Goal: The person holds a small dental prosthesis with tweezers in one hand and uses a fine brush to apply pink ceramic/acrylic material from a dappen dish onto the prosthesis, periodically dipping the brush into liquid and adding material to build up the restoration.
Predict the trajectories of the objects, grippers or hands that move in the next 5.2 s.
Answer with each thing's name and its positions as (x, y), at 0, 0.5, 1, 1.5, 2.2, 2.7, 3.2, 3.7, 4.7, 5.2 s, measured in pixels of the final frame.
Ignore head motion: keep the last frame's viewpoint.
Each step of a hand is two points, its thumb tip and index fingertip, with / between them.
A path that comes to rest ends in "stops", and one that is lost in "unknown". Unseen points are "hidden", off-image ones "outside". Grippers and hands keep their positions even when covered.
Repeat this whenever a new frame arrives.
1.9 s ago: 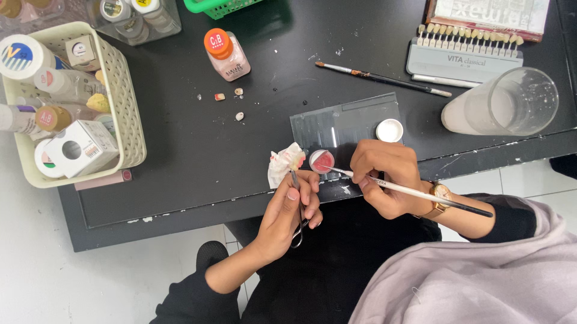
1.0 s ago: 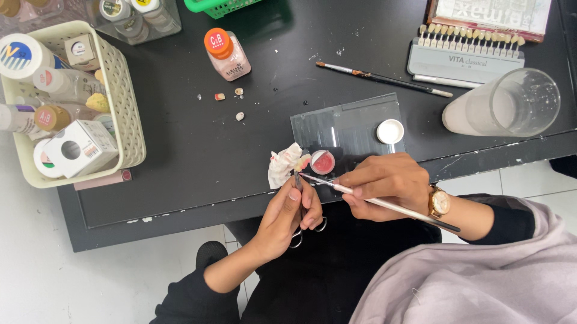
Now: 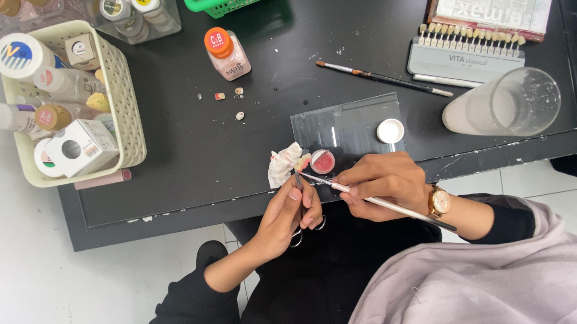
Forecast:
white fine brush with black end: (378, 202) (380, 202) (379, 201) (381, 201) (404, 185) (408, 195) (413, 182) (416, 179) (428, 193) (386, 202)
small round pot of pink paste: (323, 162) (323, 162) (323, 162) (323, 162) (323, 162) (323, 162) (332, 160) (336, 164) (328, 158) (328, 157)
right hand: (341, 192)/(356, 188) (344, 191)/(358, 187) (343, 189)/(358, 186) (344, 189)/(358, 184) (370, 187)/(375, 176) (356, 188)/(355, 171) (364, 181)/(362, 169) (357, 186)/(357, 170) (395, 198)/(379, 179) (356, 191)/(350, 191)

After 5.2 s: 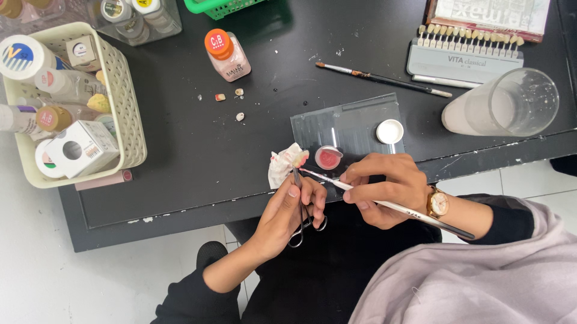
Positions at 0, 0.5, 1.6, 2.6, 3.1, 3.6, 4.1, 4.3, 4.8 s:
white fine brush with black end: (386, 202) (386, 203) (388, 202) (393, 201) (393, 200) (395, 199) (404, 193) stops
small dental bridge with pink gum: (300, 159) (301, 159) (302, 160) (302, 160) (302, 160) (302, 161) (310, 169) (312, 172) (309, 174)
left hand: (290, 185)/(303, 202) (292, 185)/(304, 201) (291, 186)/(305, 202) (293, 187)/(304, 201) (292, 187)/(306, 201) (294, 188)/(305, 201) (299, 195)/(312, 208) (303, 199)/(313, 210) (308, 202)/(315, 211)
right hand: (356, 191)/(350, 191) (357, 193)/(351, 193) (359, 190)/(351, 191) (362, 188)/(355, 188) (364, 187)/(358, 188) (366, 186)/(360, 185) (385, 198)/(375, 182) (380, 185)/(388, 174) (379, 185)/(372, 177)

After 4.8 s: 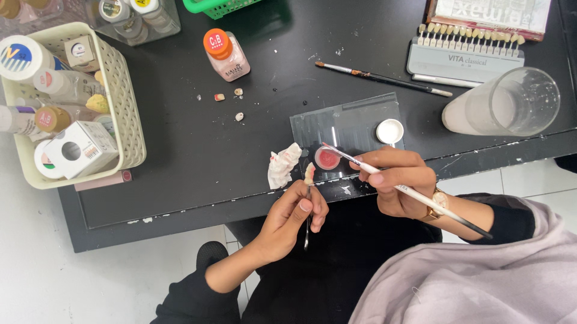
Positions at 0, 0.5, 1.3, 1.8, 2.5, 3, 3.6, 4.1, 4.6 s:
white fine brush with black end: (405, 190) (418, 188) (415, 192) (415, 192) (415, 192) (411, 201) stops
left hand: (308, 202)/(315, 211) (298, 194)/(311, 207) (302, 197)/(312, 207) stops
right hand: (379, 185)/(372, 176) (383, 187)/(382, 175) (372, 192)/(369, 176) (371, 189)/(367, 176) (369, 188)/(370, 174) (366, 195)/(365, 186) stops

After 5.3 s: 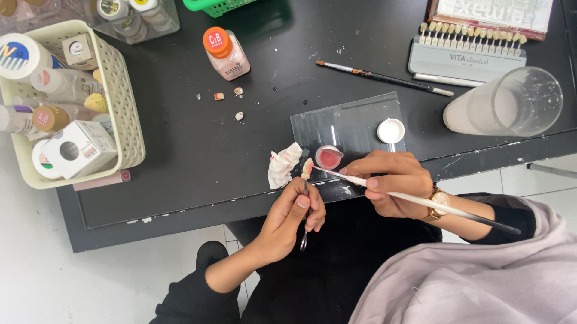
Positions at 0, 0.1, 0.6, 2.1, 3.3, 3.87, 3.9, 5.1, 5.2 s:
white fine brush with black end: (413, 199) (413, 198) (414, 202) (405, 209) (399, 215) (401, 215) (401, 215) (405, 209) (405, 209)
left hand: (305, 198)/(312, 209) (304, 198)/(312, 208) (302, 196)/(311, 208) (296, 191)/(309, 205) stops
right hand: (368, 195)/(365, 184) (371, 197)/(369, 184) (369, 199)/(368, 189) (366, 205)/(370, 194) (354, 205)/(357, 199) (357, 206)/(361, 196) (357, 206)/(361, 195) (363, 196)/(367, 189) (363, 196)/(367, 189)

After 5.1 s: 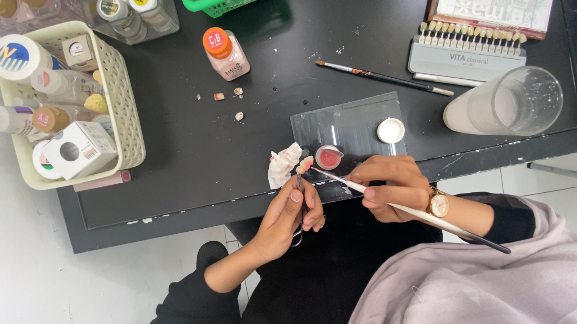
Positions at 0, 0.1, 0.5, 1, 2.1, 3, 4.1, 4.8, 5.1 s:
white fine brush with black end: (406, 209) (406, 209) (401, 204) (370, 203) (369, 203) (374, 204) (374, 203) (380, 212) (376, 207)
right hand: (363, 196)/(367, 189) (363, 196)/(367, 189) (359, 192)/(372, 188) (336, 191)/(354, 188) (333, 191)/(350, 189) (334, 194)/(357, 188) (333, 191)/(356, 185) (344, 198)/(367, 198) (343, 194)/(363, 195)

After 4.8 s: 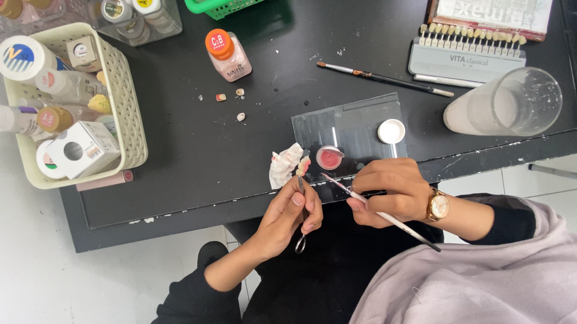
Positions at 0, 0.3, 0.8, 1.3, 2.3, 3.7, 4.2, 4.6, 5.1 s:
white fine brush with black end: (380, 212) (377, 208) (372, 202) (468, 180) (545, 93) (570, 98) (497, 127) (429, 153) (328, 193)
metal ring-handled forceps: (302, 212) (302, 212) (301, 207) (301, 205) (299, 204) (299, 203) (299, 202) (298, 201) (296, 208)
small dental bridge with pink gum: (303, 167) (303, 166) (303, 164) (301, 163) (299, 162) (298, 162) (299, 161) (289, 163) (284, 175)
left hand: (297, 195)/(307, 208) (298, 195)/(308, 208) (292, 191)/(305, 204) (290, 189)/(305, 204) (289, 187)/(301, 203) (289, 187)/(301, 202) (289, 187)/(302, 201) (282, 188)/(297, 202) (279, 198)/(296, 207)
right hand: (344, 199)/(368, 198) (343, 195)/(363, 195) (346, 192)/(362, 193) (451, 181)/(439, 163) (529, 88)/(517, 99) (562, 83)/(554, 88) unknown

